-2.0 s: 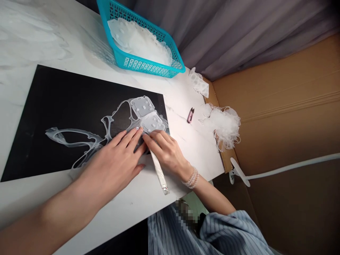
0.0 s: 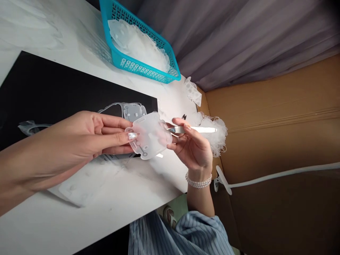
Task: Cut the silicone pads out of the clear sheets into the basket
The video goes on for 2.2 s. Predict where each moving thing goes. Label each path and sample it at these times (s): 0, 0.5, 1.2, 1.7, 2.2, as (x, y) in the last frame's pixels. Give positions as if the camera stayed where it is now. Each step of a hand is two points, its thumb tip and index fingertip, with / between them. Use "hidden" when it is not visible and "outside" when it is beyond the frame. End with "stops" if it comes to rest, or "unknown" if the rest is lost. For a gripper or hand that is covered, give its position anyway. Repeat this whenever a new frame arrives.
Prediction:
white-handled craft knife: (194, 130) (194, 128) (177, 54) (159, 132) (192, 114)
clear silicone sheet with pads: (93, 159) (93, 159) (98, 146) (107, 134) (116, 128)
left hand: (132, 131)/(139, 124) (131, 130)/(138, 118) (79, 112)/(78, 105) (100, 100)/(100, 101) (121, 132)/(123, 125)
right hand: (183, 124)/(171, 122) (178, 127)/(169, 125) (164, 25)/(156, 37) (155, 113)/(158, 120) (184, 101)/(174, 99)

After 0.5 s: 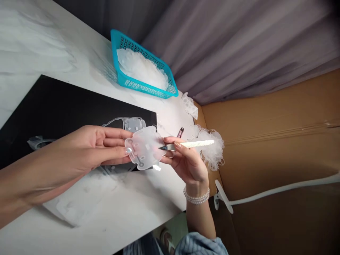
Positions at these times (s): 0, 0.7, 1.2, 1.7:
white-handled craft knife: (189, 145) (174, 78) (157, 146) (188, 129)
clear silicone sheet with pads: (96, 170) (98, 160) (107, 147) (116, 142)
left hand: (131, 145)/(138, 133) (84, 128)/(83, 120) (104, 116)/(103, 116) (121, 146)/(122, 138)
right hand: (175, 143)/(167, 140) (164, 57)/(156, 64) (154, 128)/(156, 133) (180, 117)/(171, 115)

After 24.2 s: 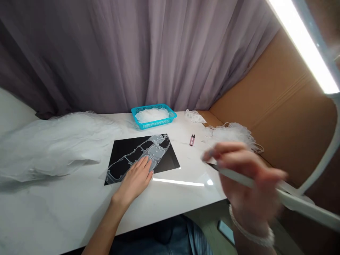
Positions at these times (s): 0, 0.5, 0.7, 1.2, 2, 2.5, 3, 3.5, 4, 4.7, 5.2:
white-handled craft knife: (276, 195) (189, 145) (181, 141) (165, 151) (162, 157) (162, 172) (156, 174) (171, 137) (166, 166) (187, 157) (161, 166)
clear silicone sheet with pads: (141, 156) (141, 156) (141, 156) (141, 156) (141, 156) (141, 156) (141, 156) (141, 156) (141, 156) (140, 163) (138, 154)
left hand: (151, 170)/(152, 160) (153, 171)/(154, 161) (153, 171)/(155, 161) (156, 175)/(157, 162) (156, 177)/(156, 163) (155, 177)/(156, 164) (153, 177)/(155, 165) (155, 177)/(157, 163) (156, 179)/(157, 164) (162, 142)/(160, 143) (137, 125)/(136, 127)
right hand: (188, 148)/(183, 149) (173, 141)/(172, 142) (166, 141)/(165, 146) (154, 153)/(153, 158) (154, 157)/(154, 160) (154, 164)/(150, 160) (152, 164)/(147, 160) (159, 140)/(158, 143) (155, 160)/(150, 158) (176, 150)/(178, 158) (143, 161)/(156, 157)

